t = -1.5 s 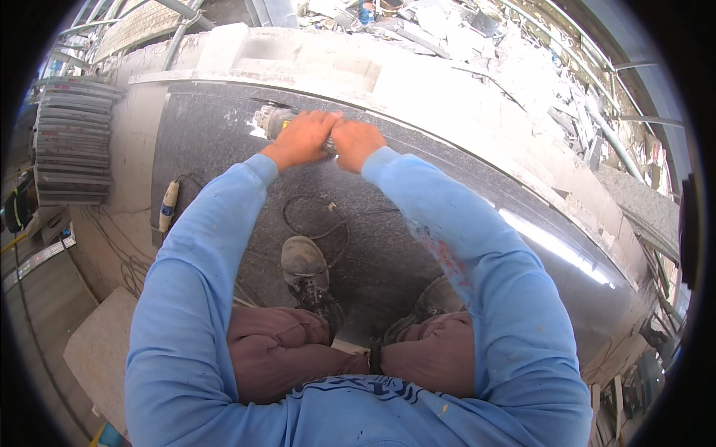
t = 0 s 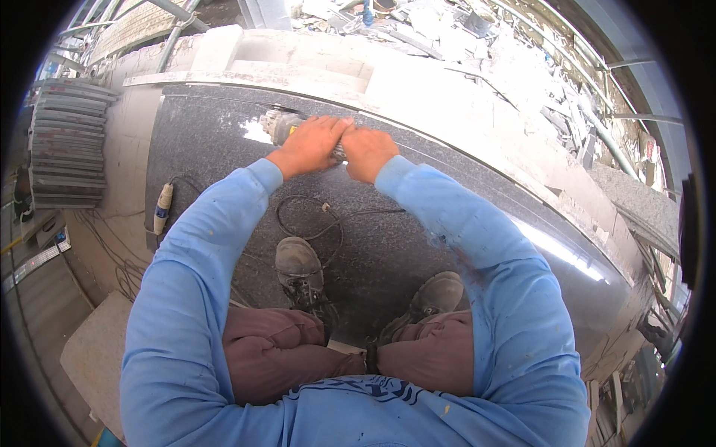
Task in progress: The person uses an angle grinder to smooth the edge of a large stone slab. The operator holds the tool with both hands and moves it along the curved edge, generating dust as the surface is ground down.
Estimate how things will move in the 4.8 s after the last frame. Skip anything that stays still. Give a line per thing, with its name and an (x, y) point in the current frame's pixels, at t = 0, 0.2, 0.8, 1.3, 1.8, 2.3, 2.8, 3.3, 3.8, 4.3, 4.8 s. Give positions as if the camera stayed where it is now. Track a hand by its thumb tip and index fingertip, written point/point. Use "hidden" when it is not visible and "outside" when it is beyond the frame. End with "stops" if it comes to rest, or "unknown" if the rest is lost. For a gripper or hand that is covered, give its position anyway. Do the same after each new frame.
right hand: (358, 159)/(354, 142) (350, 154)/(346, 141) (357, 160)/(354, 146) (343, 153)/(339, 141) (355, 161)/(352, 145) (343, 154)/(340, 140) (361, 164)/(358, 149) (344, 154)/(340, 141) (365, 165)/(361, 150) (344, 156)/(340, 142) (360, 163)/(356, 149)

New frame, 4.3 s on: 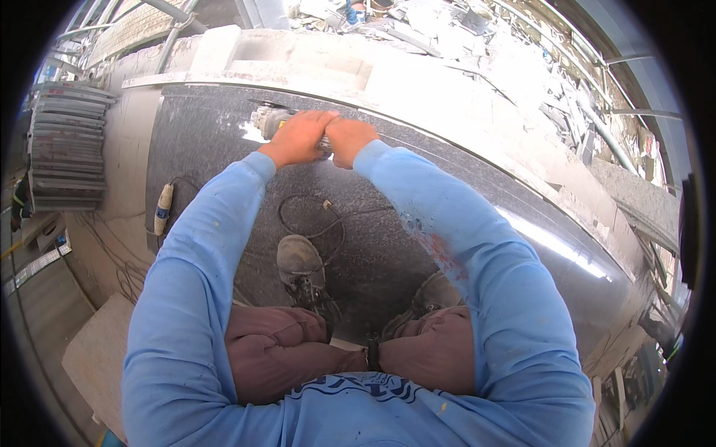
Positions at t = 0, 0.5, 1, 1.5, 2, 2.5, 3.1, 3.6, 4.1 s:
angle grinder: (279, 123) (291, 128) (277, 122) (292, 128) (281, 124) (291, 127) (291, 127) (289, 126) (296, 128)
left hand: (323, 151)/(338, 114) (336, 159)/(354, 119) (321, 151)/(336, 112) (338, 159)/(355, 121) (324, 152)/(341, 114) (338, 158)/(354, 120) (336, 157)/(352, 119) (332, 155)/(349, 118) (341, 159)/(358, 121)
right hand: (343, 153)/(339, 140) (359, 161)/(355, 146) (343, 152)/(339, 139) (363, 162)/(358, 148) (347, 153)/(343, 138) (361, 161)/(357, 145) (360, 161)/(355, 143) (355, 157)/(348, 140) (365, 162)/(360, 148)

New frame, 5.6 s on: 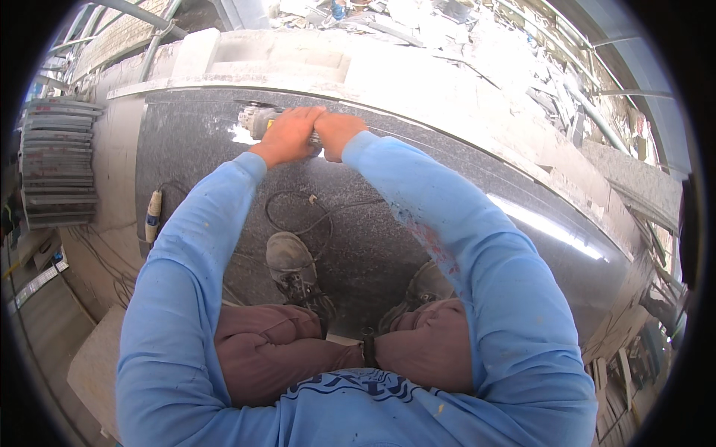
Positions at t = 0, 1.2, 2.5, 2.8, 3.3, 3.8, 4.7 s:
angle grinder: (267, 123) (280, 127) (277, 125) (270, 123) (281, 126) stops
left hand: (314, 146)/(324, 109) (328, 153)/(340, 115) (322, 153)/(335, 114) (315, 148)/(326, 110) (328, 155)/(340, 116) (324, 151)/(337, 114) (329, 154)/(341, 117)
right hand: (332, 149)/(329, 136) (351, 157)/(344, 141) (344, 155)/(337, 135) (336, 150)/(330, 134) (350, 156)/(343, 141) (346, 152)/(339, 135) (350, 153)/(343, 139)

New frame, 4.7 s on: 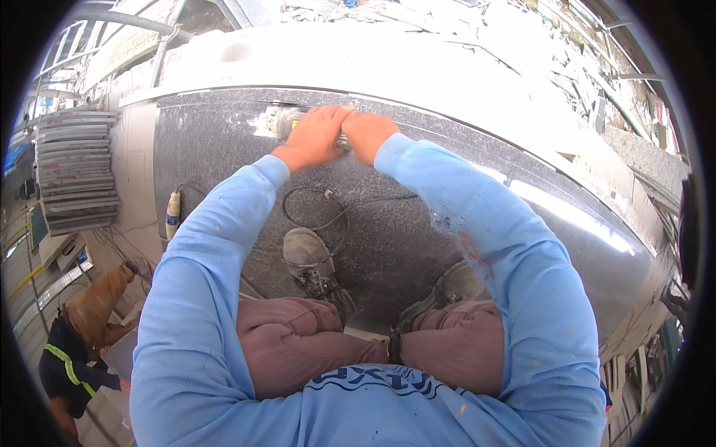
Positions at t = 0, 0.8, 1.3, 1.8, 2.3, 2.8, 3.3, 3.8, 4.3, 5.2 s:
angle grinder: (291, 124) (297, 128) (285, 121) (292, 122) (294, 122) (292, 121) (301, 124) (290, 121) (305, 125) (307, 125)
left hand: (343, 147)/(352, 109) (350, 153)/(360, 115) (334, 144)/(344, 105) (342, 147)/(353, 109) (346, 146)/(357, 107) (342, 147)/(352, 107) (350, 150)/(361, 108) (337, 145)/(347, 105) (358, 151)/(369, 111) (359, 153)/(371, 112)
right hand: (363, 145)/(355, 132) (371, 153)/(364, 138) (356, 145)/(351, 130) (366, 147)/(359, 132) (366, 149)/(362, 133) (363, 148)/(357, 131) (374, 152)/(367, 135) (358, 144)/(352, 129) (380, 154)/(375, 137) (383, 153)/(376, 139)

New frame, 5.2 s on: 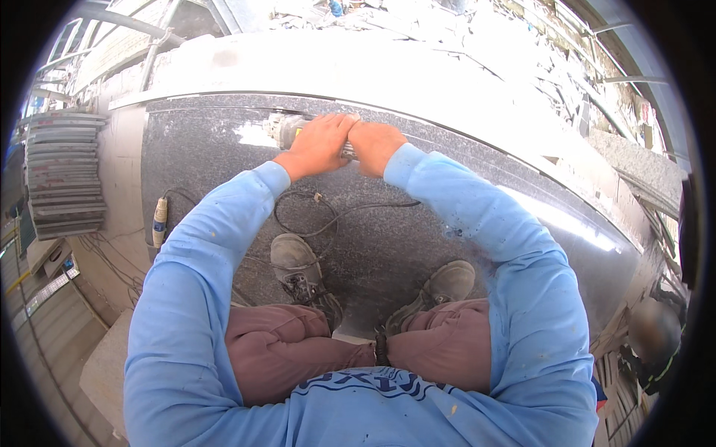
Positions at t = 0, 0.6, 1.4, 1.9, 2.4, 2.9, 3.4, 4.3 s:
left hand: (345, 158)/(356, 118) (329, 151)/(340, 112) (330, 151)/(340, 113) (347, 159)/(359, 120) (331, 152)/(342, 113) (349, 157)/(360, 119) (334, 151)/(345, 113) (337, 152)/(348, 114)
right hand: (369, 159)/(361, 144) (351, 153)/(345, 140) (351, 153)/(343, 138) (371, 160)/(363, 143) (352, 153)/(345, 138) (373, 160)/(365, 143) (355, 154)/(349, 139) (360, 156)/(354, 141)

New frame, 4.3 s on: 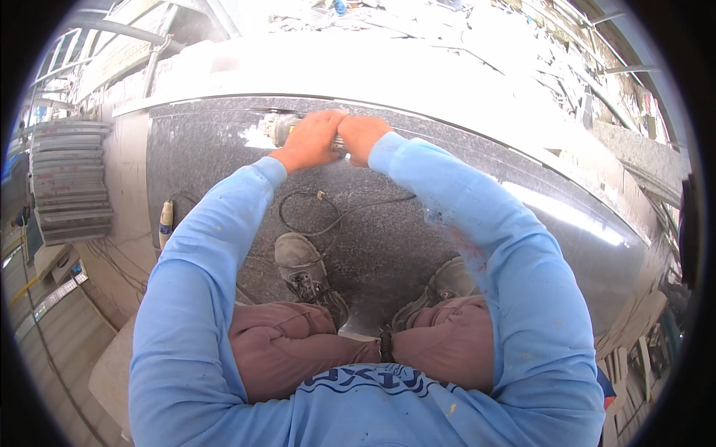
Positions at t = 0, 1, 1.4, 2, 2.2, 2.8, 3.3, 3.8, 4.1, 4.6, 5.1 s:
angle grinder: (289, 130) (297, 131) (302, 133) (300, 131) (307, 133) (297, 131) (304, 133) (304, 131) (309, 134) (295, 130) (308, 133)
left hand: (337, 151)/(347, 113) (347, 152)/(356, 115) (353, 154)/(362, 119) (352, 154)/(361, 118) (357, 160)/(367, 121) (345, 154)/(355, 115) (352, 157)/(363, 118) (356, 156)/(366, 118) (360, 158)/(371, 121) (343, 152)/(352, 115) (359, 157)/(369, 119)
right hand: (360, 154)/(354, 139) (369, 154)/(362, 140) (376, 156)/(368, 141) (373, 156)/(365, 142) (381, 158)/(372, 143) (367, 157)/(358, 138) (374, 157)/(365, 141) (377, 161)/(369, 143) (384, 160)/(376, 143) (363, 155)/(357, 139) (383, 159)/(374, 142)

